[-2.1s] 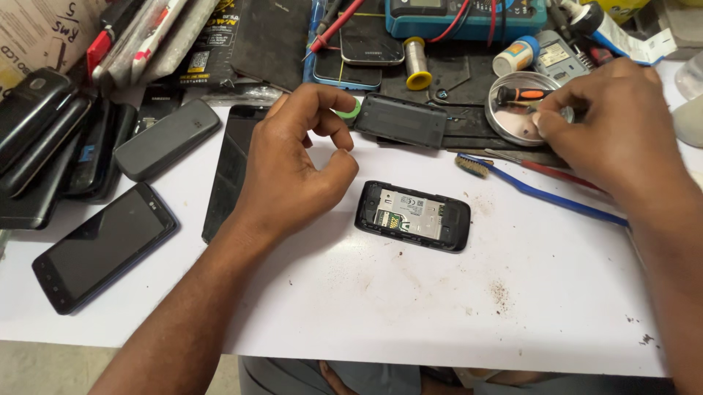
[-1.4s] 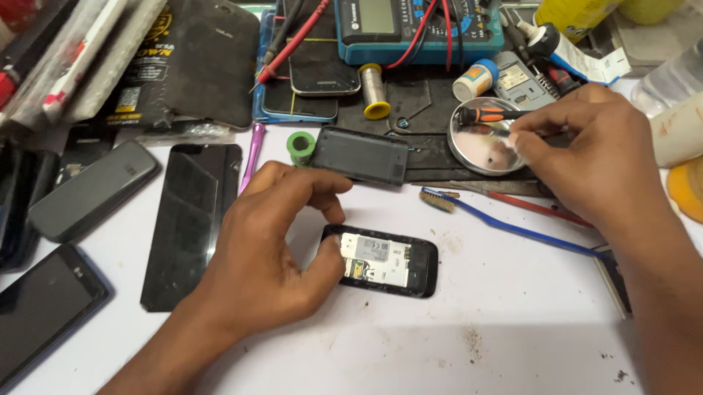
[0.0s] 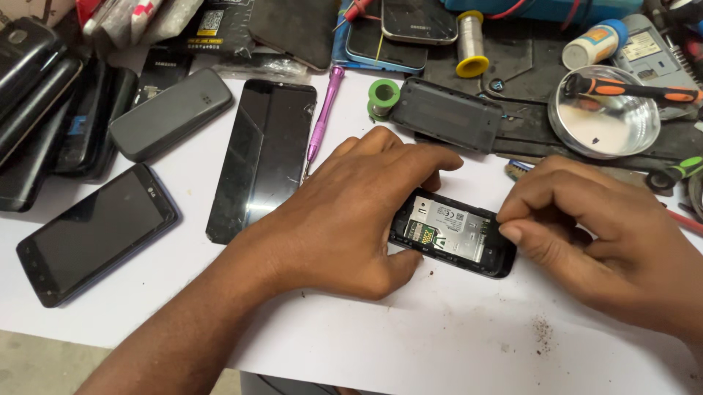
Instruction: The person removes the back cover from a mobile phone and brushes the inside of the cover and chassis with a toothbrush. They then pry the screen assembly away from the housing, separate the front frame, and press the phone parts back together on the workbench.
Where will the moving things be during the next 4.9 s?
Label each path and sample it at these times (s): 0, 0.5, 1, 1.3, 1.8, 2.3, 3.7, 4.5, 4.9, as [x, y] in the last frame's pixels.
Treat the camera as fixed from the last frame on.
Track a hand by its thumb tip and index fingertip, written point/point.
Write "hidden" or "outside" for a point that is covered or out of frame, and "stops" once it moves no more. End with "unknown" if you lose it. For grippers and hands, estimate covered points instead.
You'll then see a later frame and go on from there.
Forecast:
left hand: [404, 256]/[448, 163] [415, 250]/[447, 153] [406, 245]/[448, 156] [404, 241]/[446, 153] stops
right hand: [512, 234]/[513, 225] [532, 253]/[521, 246] [528, 266]/[512, 256] [527, 256]/[510, 246] [510, 272]/[506, 252] [513, 258]/[508, 253] [507, 269]/[509, 257] [513, 259]/[503, 251] [510, 266]/[502, 252]

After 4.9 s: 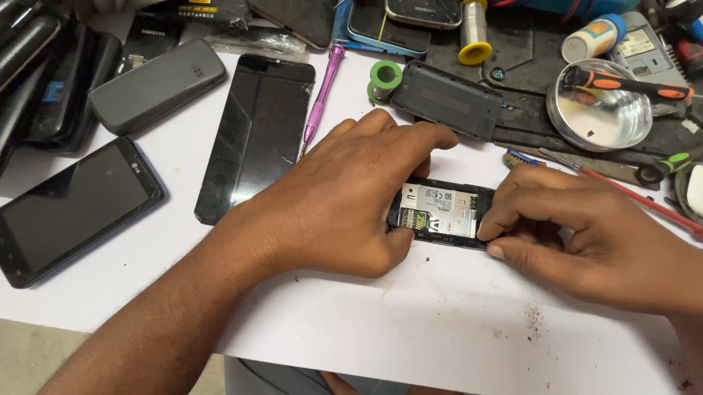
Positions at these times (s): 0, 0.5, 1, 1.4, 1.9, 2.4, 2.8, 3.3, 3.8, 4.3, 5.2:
black phone with open back and exposed battery bay: [442, 212] [442, 212] [434, 198] [433, 198] [434, 198] [435, 198] [439, 197] [442, 198] [441, 198] [441, 197] [425, 195]
left hand: [391, 230]/[440, 141] [391, 230]/[441, 140] [390, 214]/[431, 120] [382, 213]/[425, 118] [382, 214]/[429, 119] [379, 206]/[423, 116] [391, 202]/[432, 121] [390, 205]/[432, 122] [388, 200]/[433, 120] [388, 203]/[432, 120] [378, 206]/[411, 105]
right hand: [498, 257]/[491, 244] [502, 243]/[489, 236] [481, 272]/[476, 264] [505, 223]/[499, 211] [511, 202]/[510, 202] [508, 221]/[508, 216] [508, 232]/[496, 219] [518, 229]/[498, 219] [509, 226]/[492, 208] [520, 239]/[500, 226] [580, 150]/[572, 155]

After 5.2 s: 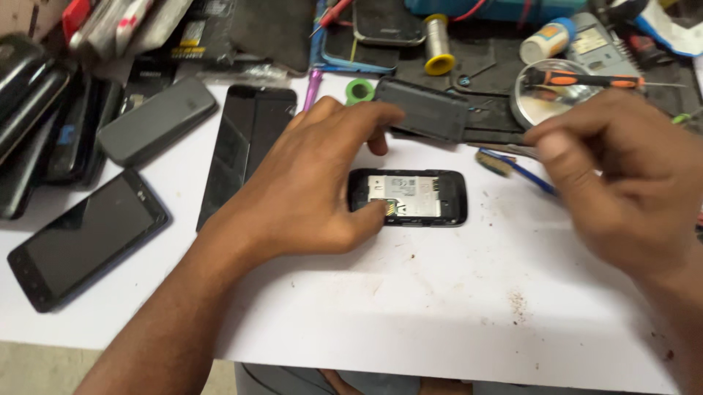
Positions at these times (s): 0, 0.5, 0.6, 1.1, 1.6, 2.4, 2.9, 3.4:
left hand: [370, 213]/[392, 116] [359, 191]/[374, 113] [358, 185]/[371, 110] [351, 186]/[365, 115] [353, 189]/[370, 112] [358, 161]/[363, 74] [318, 121]/[308, 51] [303, 112]/[285, 108]
right hand: [552, 143]/[547, 148] [679, 41]/[684, 70] outside/[702, 57] [635, 69]/[638, 52] [676, 82]/[671, 57] [624, 159]/[595, 133] [631, 124]/[629, 106] [630, 115]/[631, 105]

